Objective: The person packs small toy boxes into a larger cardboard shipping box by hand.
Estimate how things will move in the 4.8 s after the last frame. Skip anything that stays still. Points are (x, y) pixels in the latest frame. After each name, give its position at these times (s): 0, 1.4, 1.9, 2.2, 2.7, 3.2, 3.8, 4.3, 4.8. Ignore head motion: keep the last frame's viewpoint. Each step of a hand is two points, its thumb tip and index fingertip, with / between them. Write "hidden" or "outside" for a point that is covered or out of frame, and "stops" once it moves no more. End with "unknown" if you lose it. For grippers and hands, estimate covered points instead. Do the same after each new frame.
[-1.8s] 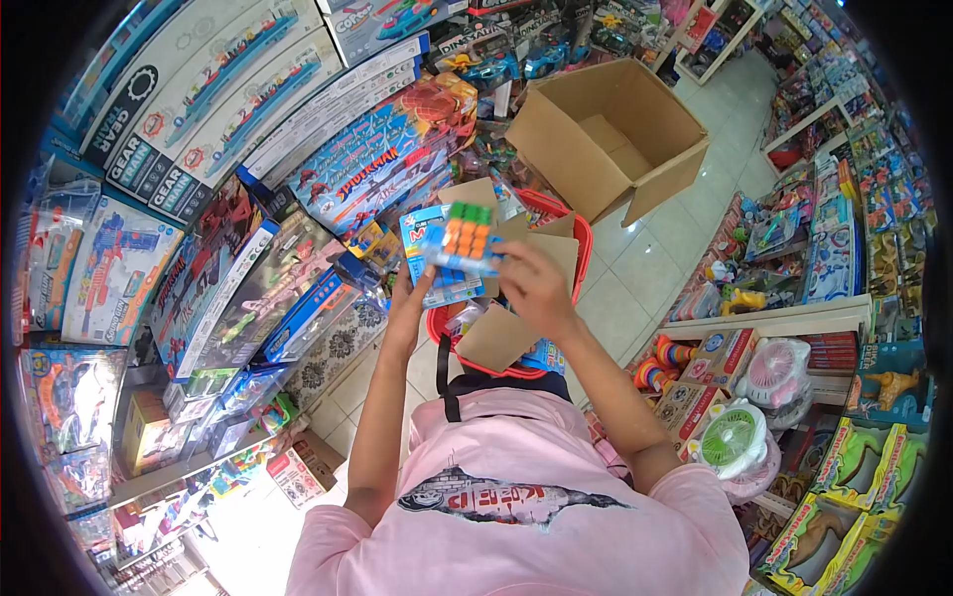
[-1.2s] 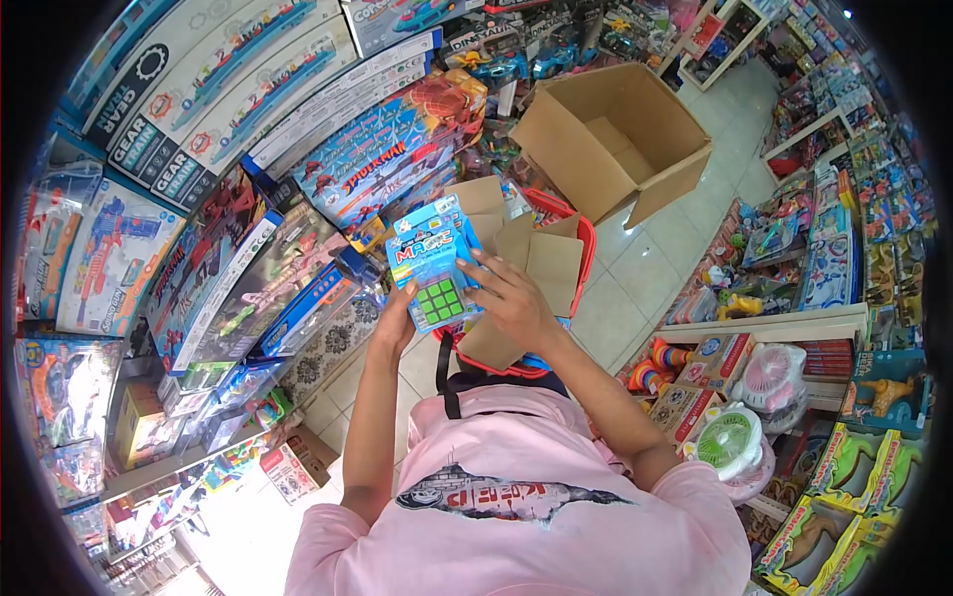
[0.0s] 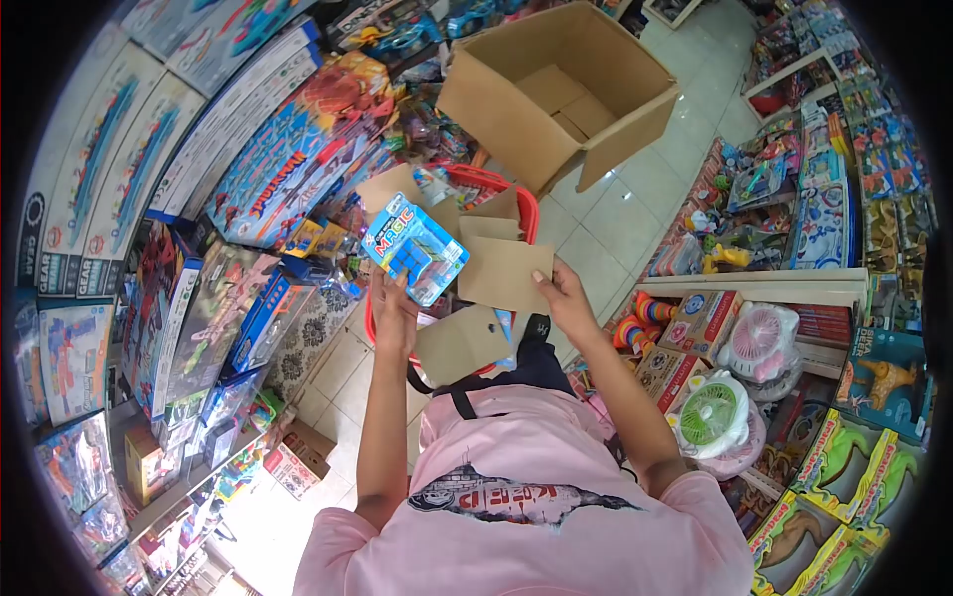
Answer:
Magic cube blister pack, blue face: (414, 249) (620, 211) (594, 115) (601, 91) (537, 86) (530, 113) (530, 73) (523, 90) (509, 138)
Magic cube blister pack, blue face: (506, 274) (690, 171) (610, 60) (598, 34) (540, 47) (530, 170) (540, 157) (551, 144) (551, 144)
left hand: (402, 274)/(391, 251) (619, 167)/(619, 168) (583, 89)/(572, 84) (591, 66)/(585, 67) (529, 74)/(522, 75) (521, 107)/(511, 111) (521, 66)/(519, 68) (532, 91)/(514, 103) (532, 146)/(522, 154)
right hand: (535, 272)/(527, 257) (697, 206)/(698, 197) (656, 99)/(640, 87) (624, 53)/(611, 53) (549, 40)/(545, 46) (527, 152)/(529, 153) (565, 62)/(549, 66) (546, 88)/(542, 94) (529, 141)/(524, 133)

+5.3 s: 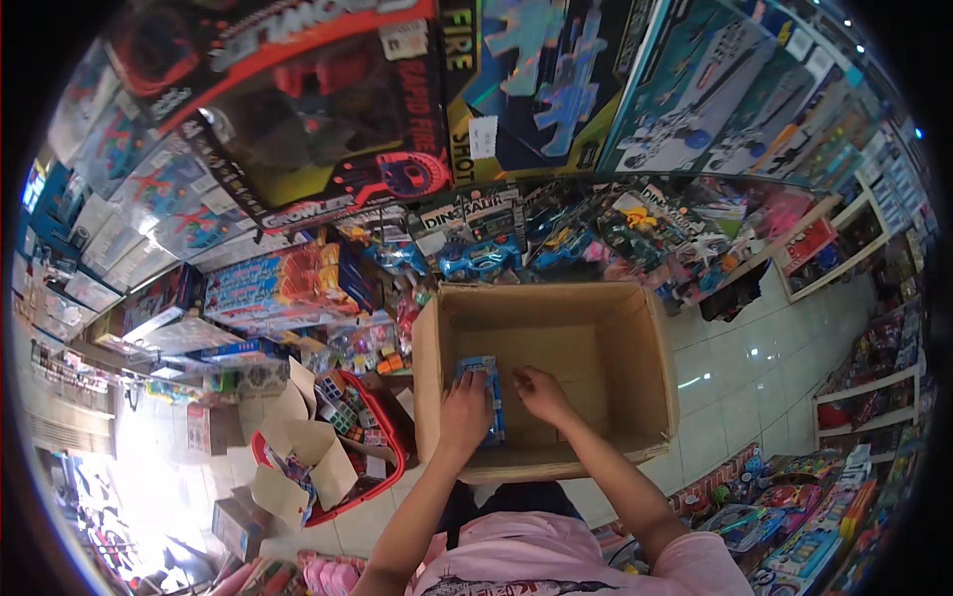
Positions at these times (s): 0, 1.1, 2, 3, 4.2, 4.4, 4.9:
Magic cube blister pack, green face: (280, 495) (280, 495) (281, 497) (252, 481) (389, 525) (426, 549) (445, 505)
Magic cube blister pack, green face: (335, 474) (335, 474) (335, 474) (335, 474) (436, 567) outside (472, 557)
left hand: (488, 390)/(480, 381) (354, 550)/(356, 549) (252, 489)/(256, 488) (229, 492)/(242, 476) (368, 540)/(381, 522) (415, 561)/(433, 548) (440, 531)/(456, 514)
right hand: (516, 381)/(515, 375) (539, 563)/(542, 565) (278, 495)/(279, 480) (256, 510)/(242, 493) (468, 590)/(466, 581) outside/(490, 595) (511, 554)/(510, 543)

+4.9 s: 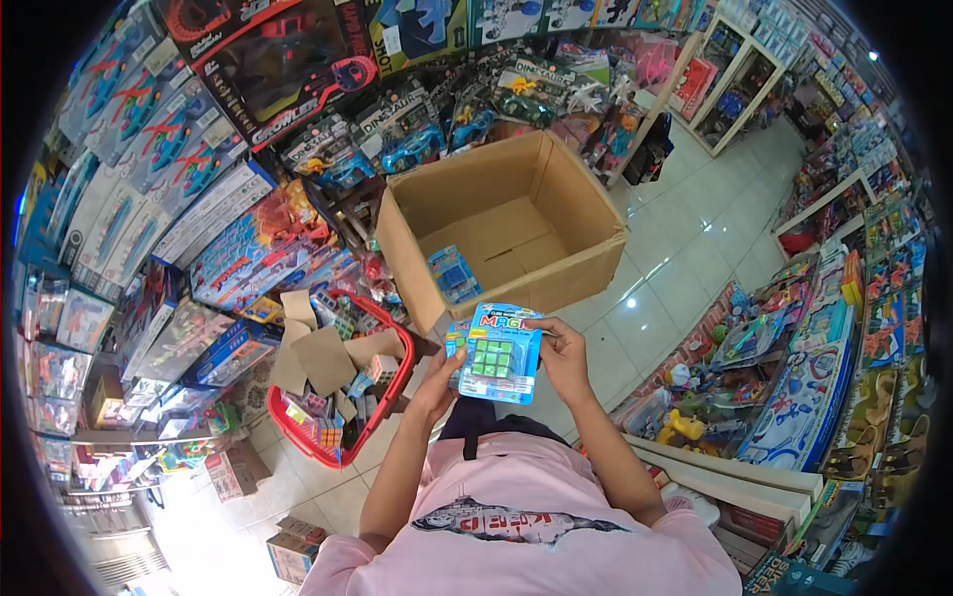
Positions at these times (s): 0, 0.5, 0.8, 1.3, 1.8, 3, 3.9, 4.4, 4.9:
Magic cube blister pack, green face: (459, 343) (445, 305) (423, 246) (424, 222) (431, 235) (460, 233) (483, 257) stops
Magic cube blister pack, green face: (500, 355) (484, 290) (479, 230) (508, 163) (514, 258) (501, 277) stops
left hand: (462, 351)/(471, 342) (454, 295)/(454, 284) (451, 253)/(427, 237) (431, 203)/(414, 206) (444, 217)/(428, 221) (474, 220)/(458, 223) (486, 265)/(475, 272) (487, 282)/(483, 286) (490, 278)/(486, 275)
right hand: (533, 338)/(526, 326) (528, 277)/(522, 261) (502, 253)/(493, 227) (519, 176)/(512, 163) (523, 265)/(518, 262) (486, 201)/(481, 229) (492, 253)/(493, 243) (497, 274)/(494, 269) (499, 263)/(499, 260)

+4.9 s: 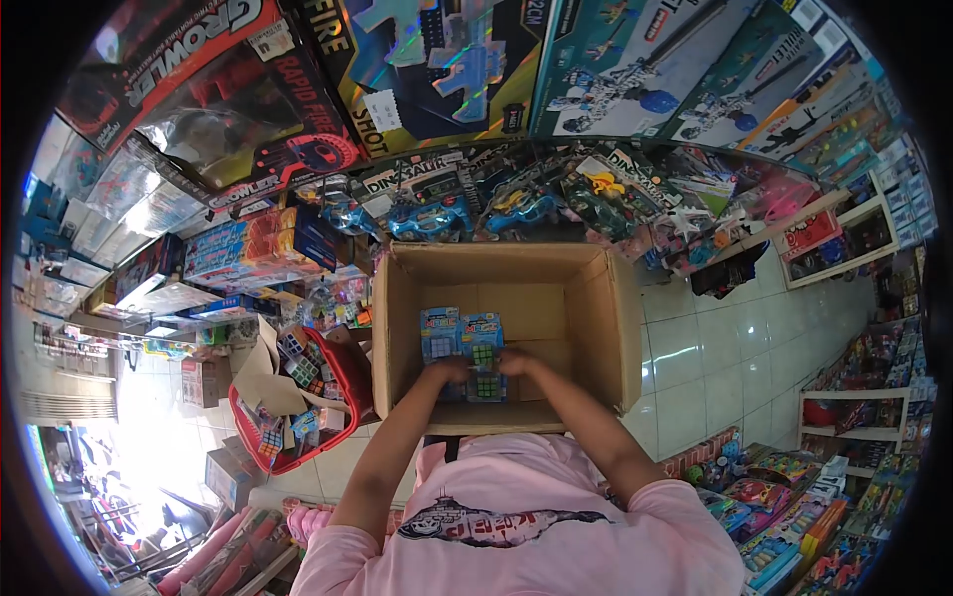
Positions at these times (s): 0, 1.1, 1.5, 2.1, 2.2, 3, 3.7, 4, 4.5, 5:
Magic cube blister pack, white face: (253, 372) (253, 372) (253, 372) (253, 372) (253, 372) (253, 372) (253, 372) (255, 378) (240, 392) (253, 411)
left hand: (472, 375)/(473, 364) (400, 487)/(399, 491) (382, 527)/(381, 524) (351, 504)/(356, 506) (336, 493)/(341, 495) (249, 420)/(253, 418) (238, 421)/(234, 410) (235, 415)/(230, 399) (202, 401)/(204, 393) (216, 421)/(220, 408)
right hand: (487, 367)/(493, 358) (536, 464)/(540, 467) (493, 477)/(498, 477) (474, 469)/(481, 470) (463, 460)/(470, 461) (409, 456)/(416, 453) (278, 417)/(285, 404) (257, 418)/(260, 407) (260, 413)/(284, 397) (271, 407)/(291, 392)

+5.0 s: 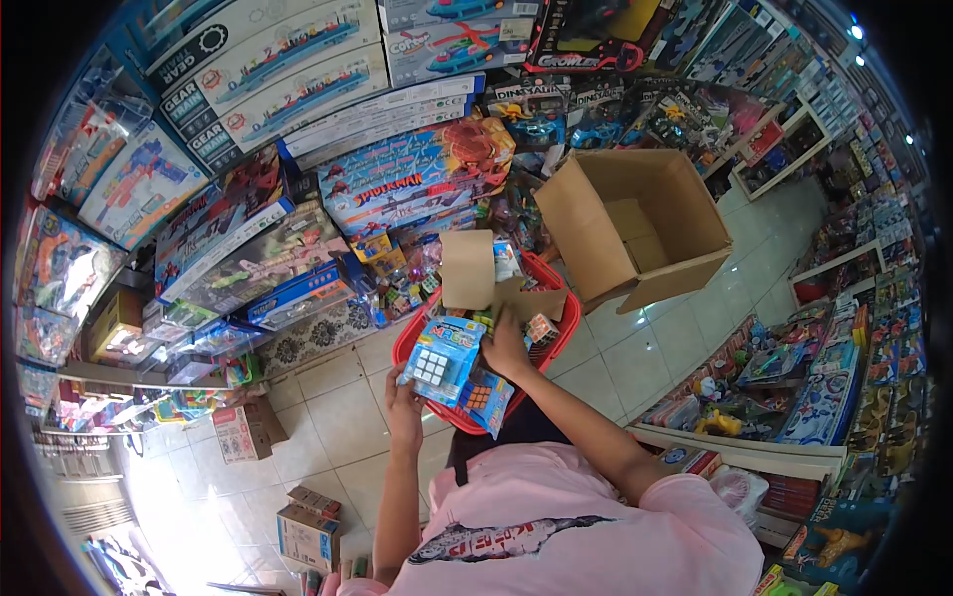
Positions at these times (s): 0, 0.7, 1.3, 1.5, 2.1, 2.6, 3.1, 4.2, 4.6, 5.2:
Magic cube blister pack, white face: (442, 359) (525, 333) (662, 345) (665, 331) (673, 239) (665, 202) (643, 168) (647, 192) (630, 227) (627, 233)
Magic cube blister pack, orange face: (508, 299) (589, 317) (697, 340) (703, 332) (724, 284) (727, 252) (679, 208) (648, 261) stops
left hand: (409, 382)/(406, 365) (494, 347)/(499, 339) (675, 350)/(658, 342) (678, 336)/(661, 329) (686, 247)/(674, 235) (676, 203)/(664, 197) (657, 174)/(643, 167) (651, 183)/(636, 198) (643, 236)/(628, 221) (633, 247)/(624, 234)
right hand: (481, 334)/(506, 304) (599, 334)/(589, 330) (698, 352)/(690, 350) (707, 342)/(698, 339) (733, 298)/(724, 291) (746, 260)/(733, 257) (678, 206)/(677, 211) (661, 189)/(651, 197) (636, 231)/(636, 231) (634, 249)/(642, 249)

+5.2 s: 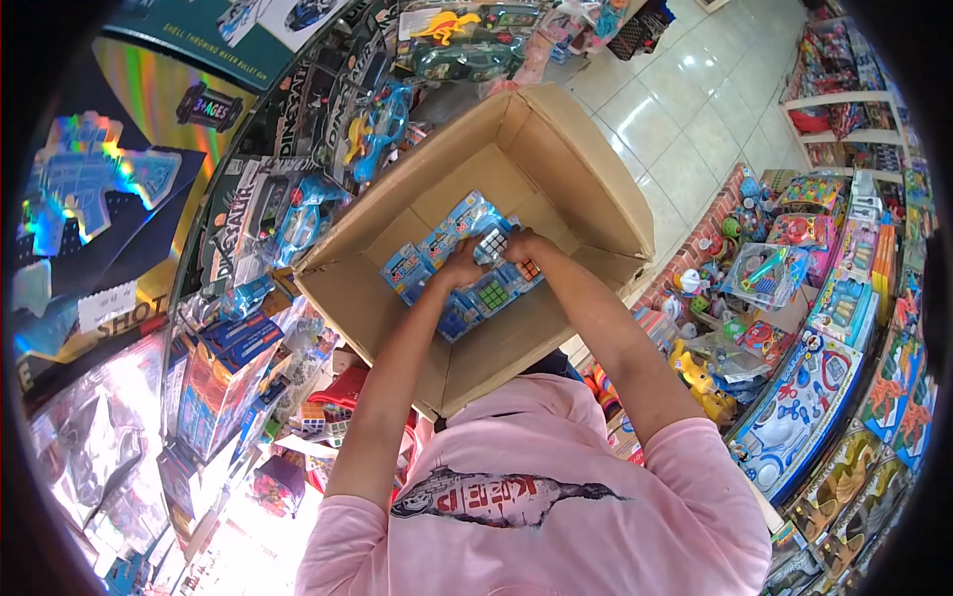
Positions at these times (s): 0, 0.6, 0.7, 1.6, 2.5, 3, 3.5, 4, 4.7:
cube blister pack with brown card back: hidden hidden hidden (379, 473) (379, 473) (379, 473) (378, 485) (357, 473) (348, 476)
cube blister pack with brown card back: (310, 445) (310, 445) (310, 445) (310, 445) (310, 445) (310, 445) (310, 445) (308, 443) (333, 458)
left hand: (490, 263)/(478, 232) (451, 252)/(436, 246) (444, 253)/(435, 245) (464, 405)/(457, 406) (455, 491)/(458, 488) (362, 530)/(359, 526) (359, 539)/(350, 518) (353, 516)/(346, 498) (327, 514)/(331, 499)
right hand: (498, 256)/(519, 232) (499, 236)/(508, 224) (502, 216)/(506, 203) (551, 382)/(560, 385) (521, 403)/(523, 401) (387, 527)/(374, 523) (355, 519)/(360, 518) (329, 475)/(330, 462) (328, 476)/(333, 471)

